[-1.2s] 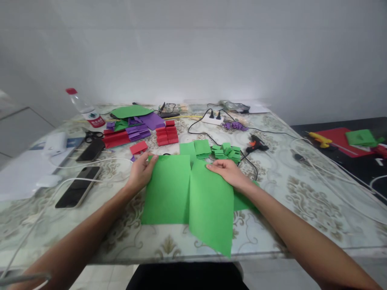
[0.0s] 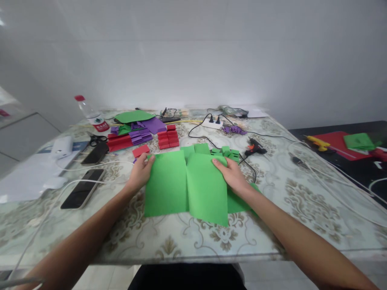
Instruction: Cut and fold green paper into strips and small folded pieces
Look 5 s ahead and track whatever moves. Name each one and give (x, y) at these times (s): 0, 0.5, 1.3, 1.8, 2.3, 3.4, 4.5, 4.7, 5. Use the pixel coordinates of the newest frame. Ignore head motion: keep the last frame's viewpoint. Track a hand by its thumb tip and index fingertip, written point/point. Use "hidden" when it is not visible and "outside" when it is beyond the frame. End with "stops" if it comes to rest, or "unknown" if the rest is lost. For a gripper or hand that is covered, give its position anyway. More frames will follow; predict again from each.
green paper half sheet: (167, 184) (161, 174) (168, 185) (169, 169) (156, 154) (201, 190) stops
green paper half sheet: (207, 188) (205, 178) (207, 175) (208, 170) (212, 163) (199, 167) (202, 169) (197, 182) (195, 193)
black-handled scissors: hidden hidden hidden hidden hidden (169, 163) (158, 152) (153, 150) (160, 159)
left hand: (157, 157)/(152, 162) (147, 151)/(143, 158) (164, 168)/(165, 164) (164, 161)/(162, 163) (146, 149)/(145, 152) (163, 168)/(171, 164) (153, 163)/(152, 160) (158, 164)/(153, 163) (169, 179)/(167, 175)
right hand: (212, 159)/(212, 162) (216, 155)/(217, 158) (215, 159)/(219, 163) (221, 156)/(223, 158) (225, 154)/(226, 156) (216, 158)/(217, 156) (223, 152)/(221, 151) (216, 156)/(215, 156) (210, 160)/(210, 165)

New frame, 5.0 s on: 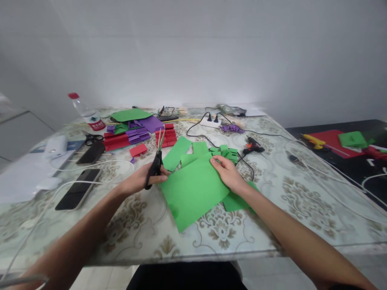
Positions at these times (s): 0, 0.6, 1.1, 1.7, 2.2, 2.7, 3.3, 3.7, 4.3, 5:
green paper half sheet: (193, 192) (191, 179) (199, 164) (204, 161) (215, 145) stops
black-handled scissors: (158, 158) (158, 155) (159, 157) (161, 156) (166, 162) stops
left hand: (167, 179)/(166, 174) (169, 174)/(164, 172) (170, 170)/(165, 173) (165, 169)/(153, 174) (170, 177)/(157, 178) (164, 174)/(157, 177) stops
right hand: (209, 159)/(209, 164) (211, 156)/(205, 162) (201, 170)/(202, 161) (207, 161)/(209, 165) (217, 151)/(215, 151) stops

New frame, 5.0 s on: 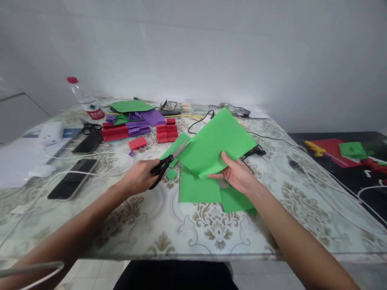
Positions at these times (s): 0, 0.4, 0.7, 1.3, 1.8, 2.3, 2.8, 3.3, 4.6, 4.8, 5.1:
right hand: (218, 152)/(216, 151) (219, 152)/(215, 150) (219, 152)/(215, 151) (219, 152)/(215, 151) (220, 152)/(215, 150) (220, 152)/(215, 150) (219, 153)/(215, 152) (217, 155)/(214, 157) stops

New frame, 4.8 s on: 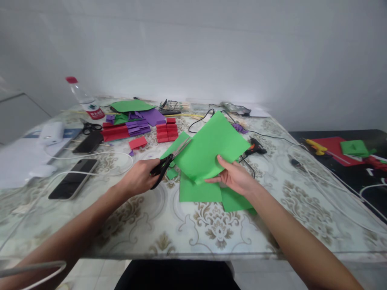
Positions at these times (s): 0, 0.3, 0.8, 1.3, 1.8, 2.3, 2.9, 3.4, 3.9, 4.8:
right hand: (216, 156)/(213, 157) (216, 156)/(213, 157) (216, 155)/(214, 157) (216, 156)/(213, 157) (216, 156)/(213, 157) (215, 156)/(211, 157) (211, 160)/(205, 161) stops

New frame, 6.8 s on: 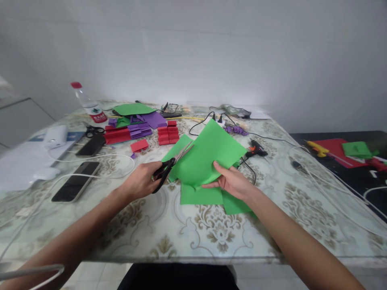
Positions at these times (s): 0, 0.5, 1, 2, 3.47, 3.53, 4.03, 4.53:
green paper half sheet: (208, 155) (208, 156) (208, 156) (206, 158) (197, 170) (195, 171) (191, 177) (189, 182)
black-handled scissors: (171, 163) (171, 163) (171, 163) (171, 163) (164, 160) (164, 160) (159, 162) (159, 162)
left hand: (166, 174)/(159, 178) (167, 174)/(159, 178) (167, 174)/(158, 178) (167, 174)/(159, 178) (158, 165)/(156, 166) (158, 165)/(156, 167) (183, 170)/(180, 174) (186, 153)/(183, 170)
right hand: (212, 162)/(206, 163) (212, 162)/(207, 164) (212, 162)/(208, 164) (209, 164)/(205, 166) (202, 175)/(202, 174) (201, 176)/(201, 175) (197, 176)/(198, 181) (202, 169)/(205, 176)

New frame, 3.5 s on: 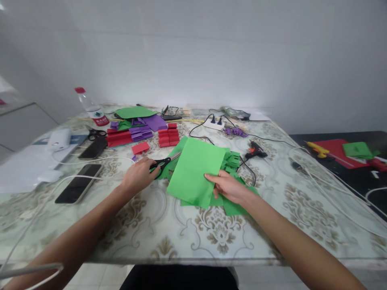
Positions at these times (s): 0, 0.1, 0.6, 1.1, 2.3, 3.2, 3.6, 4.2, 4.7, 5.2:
green paper half sheet: (197, 172) (195, 173) (191, 178) (190, 184) (175, 208) (176, 216) (175, 216) (171, 222) stops
left hand: (159, 167)/(157, 168) (159, 167)/(157, 169) (183, 172)/(180, 175) (187, 155)/(183, 172) (196, 187)/(197, 174) (195, 188)/(194, 187) (194, 189)/(193, 187) (195, 192)/(189, 196) (193, 189)/(190, 192) (195, 191)/(190, 192)
right hand: (202, 177)/(202, 176) (201, 177)/(201, 177) (197, 178)/(198, 182) (202, 170)/(205, 177) (200, 178)/(200, 184) (199, 183)/(199, 188) (199, 183)/(199, 188) (196, 188)/(197, 194) (198, 193)/(196, 183) (197, 194)/(195, 187)

